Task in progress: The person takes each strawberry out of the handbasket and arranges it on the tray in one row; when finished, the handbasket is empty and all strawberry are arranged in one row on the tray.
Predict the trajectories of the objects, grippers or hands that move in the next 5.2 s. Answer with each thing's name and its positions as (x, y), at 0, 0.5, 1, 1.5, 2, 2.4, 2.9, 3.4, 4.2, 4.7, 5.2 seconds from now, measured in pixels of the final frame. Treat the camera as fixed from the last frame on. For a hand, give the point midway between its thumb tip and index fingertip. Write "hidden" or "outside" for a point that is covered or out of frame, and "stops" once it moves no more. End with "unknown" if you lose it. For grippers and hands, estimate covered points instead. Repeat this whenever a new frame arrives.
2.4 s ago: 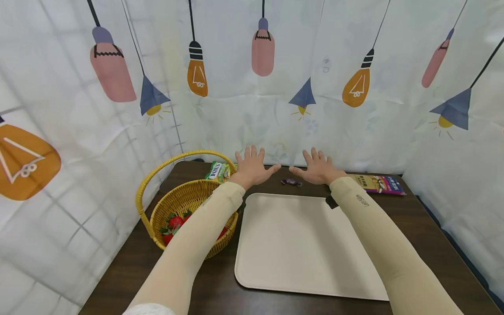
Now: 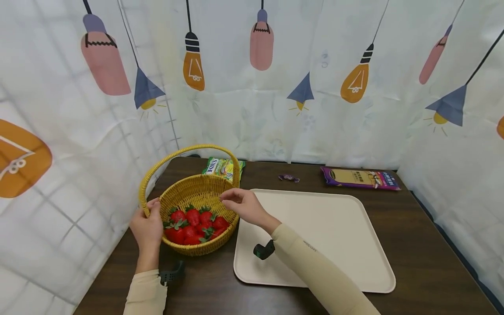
red strawberry: (202, 229) (202, 229) (202, 229) (202, 229) (202, 229) (197, 239) (197, 237) (200, 230) (222, 208) (234, 207) (255, 204)
right hand: (213, 202) (190, 213) (189, 230) (188, 241) (188, 244) (188, 243) (187, 243) (187, 237) (205, 211) (217, 207) (242, 202)

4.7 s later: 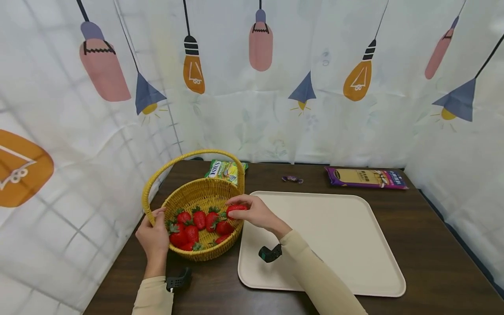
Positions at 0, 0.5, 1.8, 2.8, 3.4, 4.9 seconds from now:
red strawberry: (235, 211) (257, 208) (265, 214) (258, 216) (252, 215) (252, 213)
right hand: (219, 211) (245, 205) (254, 213) (248, 213) (243, 212) (200, 209)

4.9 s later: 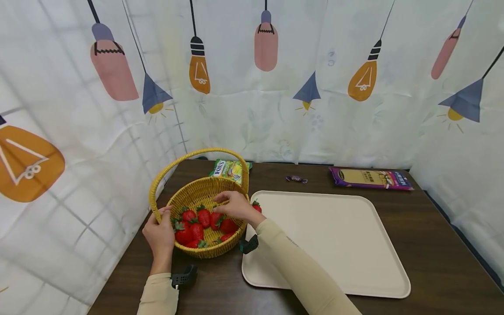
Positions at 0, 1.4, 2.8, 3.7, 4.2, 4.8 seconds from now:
red strawberry: (216, 220) (213, 226) (210, 216) (244, 208) (267, 208) (272, 214)
right hand: (205, 207) (202, 227) (199, 215) (233, 205) (258, 205) (262, 210)

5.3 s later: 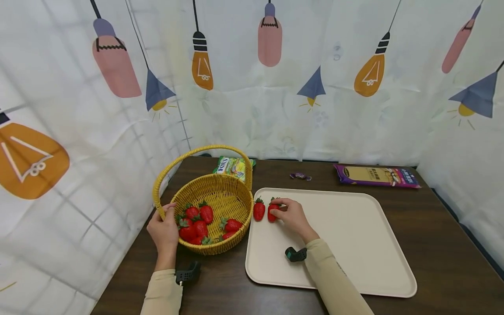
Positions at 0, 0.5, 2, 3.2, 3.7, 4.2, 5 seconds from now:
right hand: (264, 209) (265, 208) (261, 195) (211, 213) (214, 225) (213, 234) (207, 221)

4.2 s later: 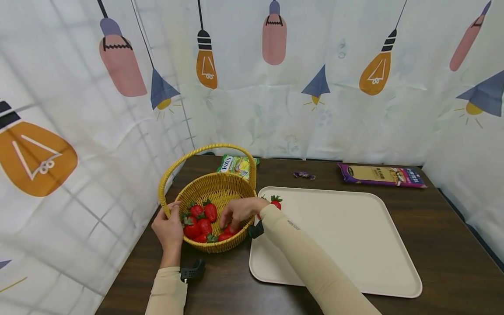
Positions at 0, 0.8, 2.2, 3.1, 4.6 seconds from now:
red strawberry: (231, 227) (228, 221) (267, 207) (291, 204) (288, 210)
right hand: (217, 232) (212, 220) (258, 203) (285, 203) (282, 209)

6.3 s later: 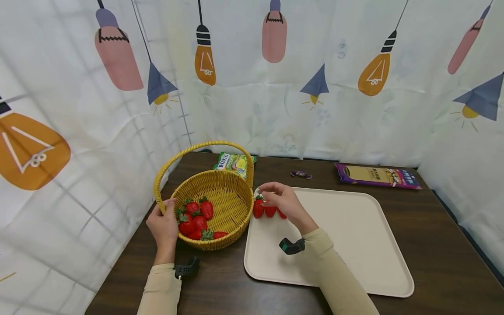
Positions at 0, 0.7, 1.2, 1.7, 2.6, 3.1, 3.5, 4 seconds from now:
red strawberry: (220, 234) (220, 234) (220, 234) (220, 234) (215, 233) (220, 223) (232, 211) (239, 209)
right hand: (254, 192) (205, 212) (201, 222) (205, 232) (203, 235) (206, 223) (221, 209) (228, 207)

